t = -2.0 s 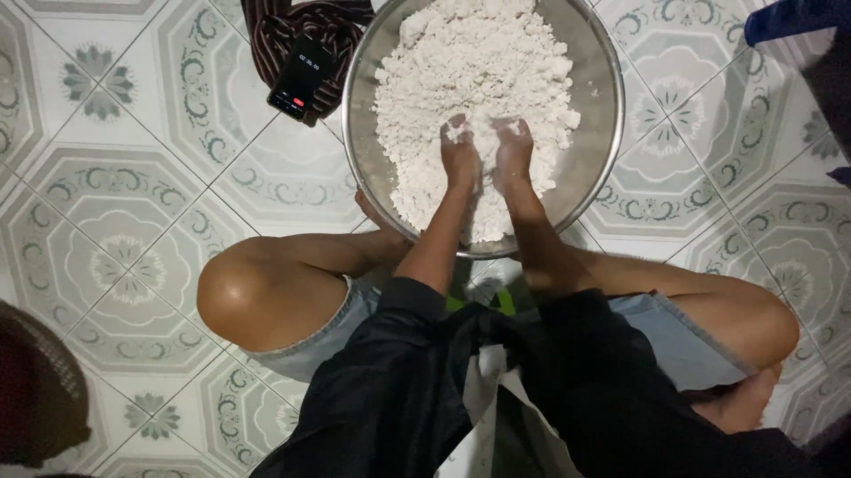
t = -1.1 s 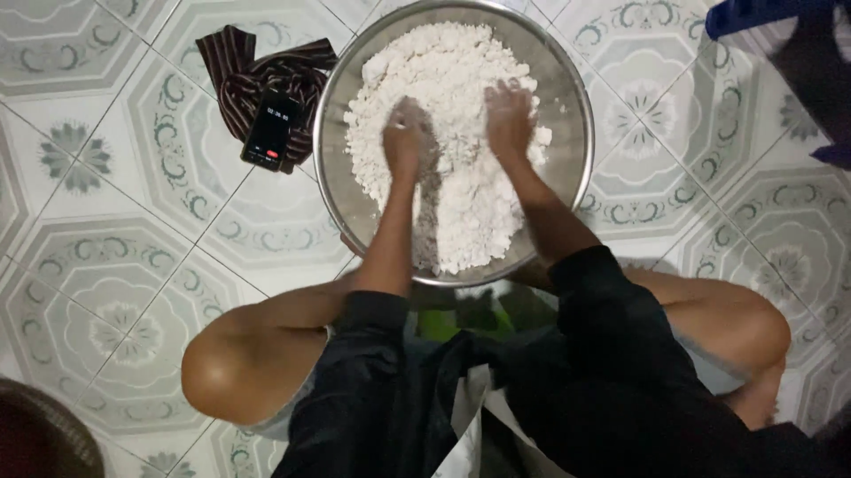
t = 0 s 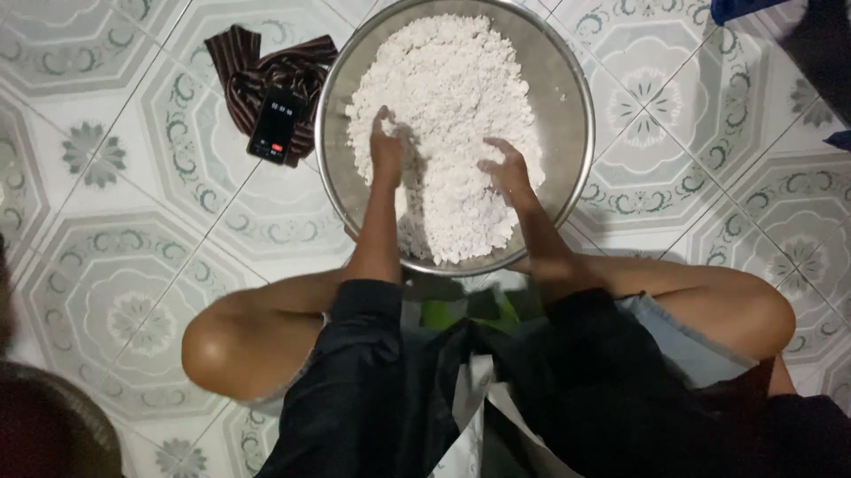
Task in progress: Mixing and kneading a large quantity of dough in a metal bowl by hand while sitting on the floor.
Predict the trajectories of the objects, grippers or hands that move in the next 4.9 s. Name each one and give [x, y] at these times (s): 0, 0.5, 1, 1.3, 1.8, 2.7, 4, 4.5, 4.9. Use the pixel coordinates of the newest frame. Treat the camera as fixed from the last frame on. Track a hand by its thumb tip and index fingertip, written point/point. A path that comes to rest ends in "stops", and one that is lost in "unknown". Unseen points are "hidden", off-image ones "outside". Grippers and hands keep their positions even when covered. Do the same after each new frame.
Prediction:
crumbly white dough: [444, 133] [445, 130] [445, 146] [434, 139] [449, 154] [446, 149] [440, 138] [445, 137] [438, 143]
left hand: [397, 128]/[382, 111] [416, 157]/[444, 167] [432, 161]/[451, 163] [435, 160]/[458, 157] [394, 205]/[389, 217] [429, 184]/[417, 196] [437, 152]/[450, 159] [432, 150]/[454, 158] [431, 157]/[453, 159]
right hand: [475, 168]/[485, 143] [455, 153]/[467, 155] [438, 157]/[457, 130] [460, 135]/[478, 111] [531, 182]/[535, 205] [508, 186]/[497, 183] [464, 144]/[474, 137] [450, 146]/[465, 123] [450, 143]/[474, 122]

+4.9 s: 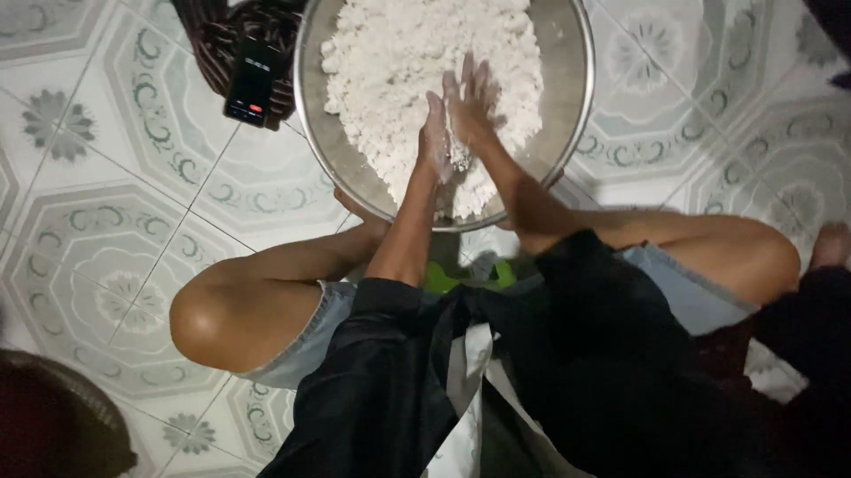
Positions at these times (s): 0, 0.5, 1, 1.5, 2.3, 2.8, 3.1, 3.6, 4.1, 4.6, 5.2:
left hand: [425, 99]/[448, 104] [413, 158]/[386, 168] [420, 152]/[400, 169] [434, 162]/[407, 179] [433, 165]/[431, 163] [428, 115]/[417, 122] [424, 108]/[416, 97] [429, 90]/[444, 99] [431, 66]/[450, 92] [433, 84]/[447, 92] [432, 101]/[418, 82]
right hand: [445, 84]/[470, 60] [498, 130]/[510, 154] [483, 136]/[475, 155] [467, 155]/[485, 162] [469, 123]/[494, 127] [444, 116]/[458, 103] [445, 110]/[458, 80] [448, 71]/[456, 48] [441, 73]/[459, 52] [450, 49]/[464, 24] [461, 104]/[465, 80]

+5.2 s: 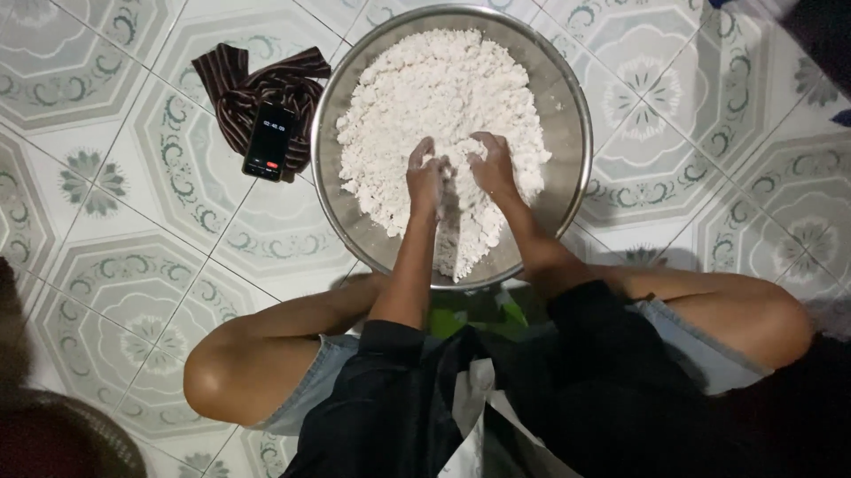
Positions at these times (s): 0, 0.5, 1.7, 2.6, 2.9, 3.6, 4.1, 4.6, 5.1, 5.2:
crumbly white dough: [441, 141] [445, 147] [448, 154] [445, 159] [453, 164] [443, 149] [434, 167] [441, 155] [443, 154] [449, 160]
left hand: [440, 157]/[427, 139] [436, 148]/[446, 143] [353, 130]/[349, 150] [394, 116]/[395, 135] [421, 147]/[413, 147] [438, 147]/[419, 148] [432, 163]/[444, 161] [434, 159]/[458, 164] [438, 160]/[446, 155] [429, 169]/[418, 158]
right hand: [468, 156]/[472, 134] [471, 135]/[465, 150] [532, 74]/[522, 92] [490, 146]/[488, 117] [493, 167]/[487, 133] [456, 137]/[469, 128] [430, 174]/[434, 145] [456, 137]/[464, 110] [423, 99]/[446, 59] [417, 95]/[442, 55]

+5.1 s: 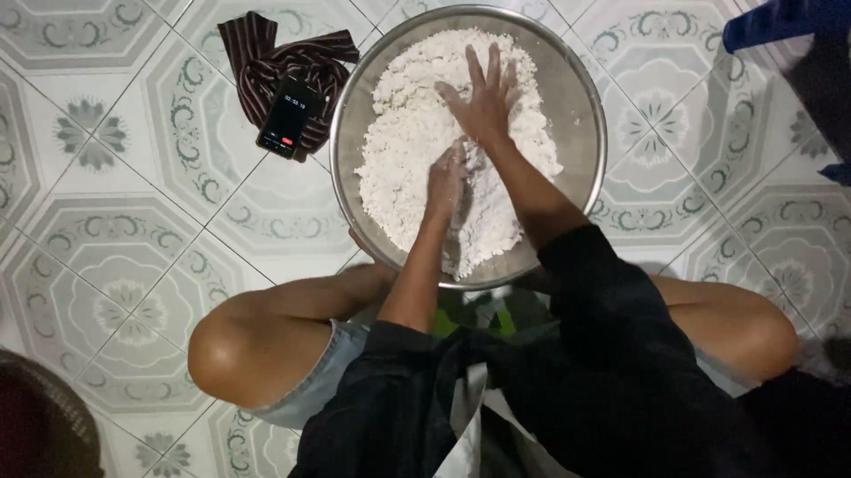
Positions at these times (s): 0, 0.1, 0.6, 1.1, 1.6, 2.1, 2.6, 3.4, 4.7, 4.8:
left hand: [455, 149]/[461, 147] [444, 157]/[433, 147] [466, 186]/[428, 161] [423, 153]/[424, 165] [423, 164]/[407, 174] [467, 167]/[455, 144] [464, 164]/[464, 170] [470, 159]/[478, 158] [445, 171]/[436, 166] [436, 178]/[425, 175]
right hand: [443, 90]/[470, 55] [439, 85]/[467, 49] [430, 156]/[434, 124] [451, 223]/[456, 170] [479, 155]/[487, 126] [507, 135]/[496, 140] [480, 178]/[481, 178] [484, 150]/[497, 131] [519, 139]/[538, 139] [534, 141]/[553, 142]

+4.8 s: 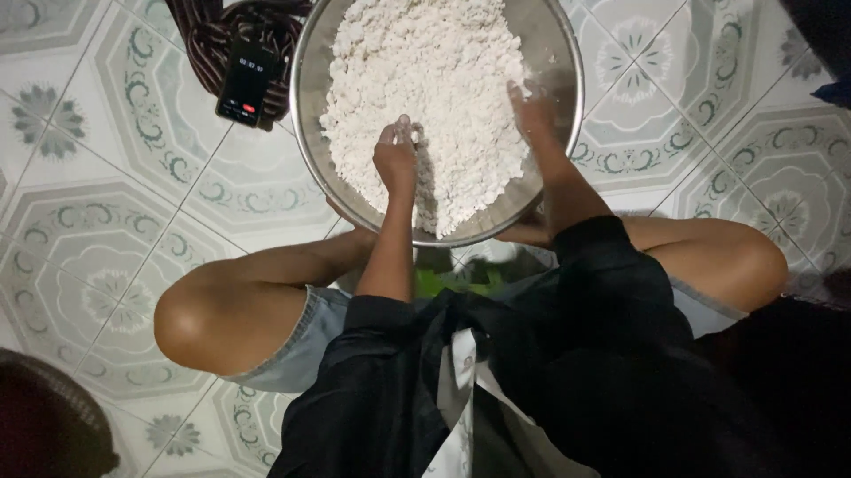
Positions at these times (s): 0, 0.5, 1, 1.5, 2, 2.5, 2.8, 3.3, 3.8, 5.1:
left hand: [406, 125]/[396, 125] [438, 165]/[415, 156] [394, 142]/[390, 147] [397, 155]/[381, 142] [370, 154]/[355, 149] [419, 137]/[420, 157] [466, 141]/[466, 132] [418, 114]/[433, 113] [432, 118]/[446, 115] [405, 104]/[416, 108]
right hand: [508, 80]/[528, 81] [447, 138]/[457, 128] [441, 204]/[436, 171] [440, 192]/[432, 171] [412, 184]/[402, 170] [486, 131]/[500, 120] [510, 102]/[487, 119] [432, 149]/[443, 134] [444, 133]/[448, 115] [430, 86]/[441, 66]

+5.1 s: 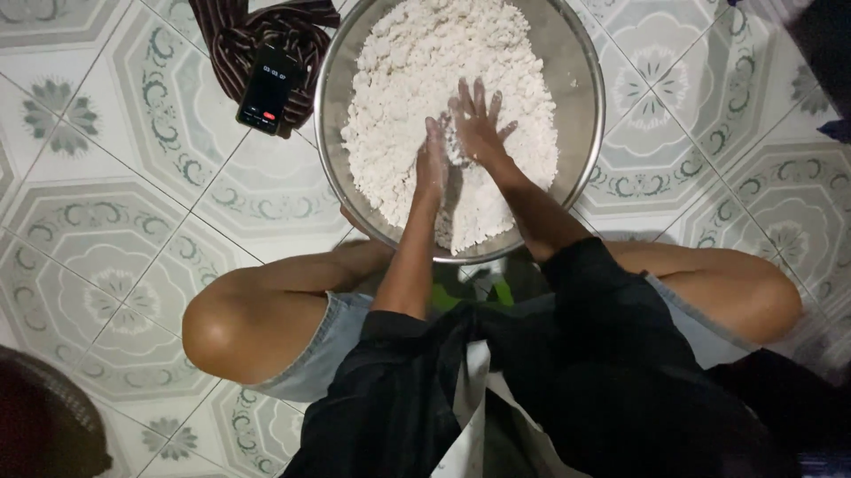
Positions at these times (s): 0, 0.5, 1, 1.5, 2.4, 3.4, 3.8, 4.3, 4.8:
left hand: [426, 118]/[436, 120] [384, 107]/[359, 106] [416, 134]/[389, 101] [432, 133]/[402, 111] [387, 92]/[388, 124] [436, 110]/[414, 116] [427, 106]/[411, 112] [416, 125]/[393, 130] [393, 135]/[393, 128]
right hand: [451, 99]/[463, 79] [403, 162]/[406, 118] [439, 69]/[450, 47] [448, 154]/[465, 116] [532, 57]/[531, 78] [458, 86]/[481, 71] [444, 137]/[459, 104] [445, 163]/[434, 125] [475, 57]/[503, 24]

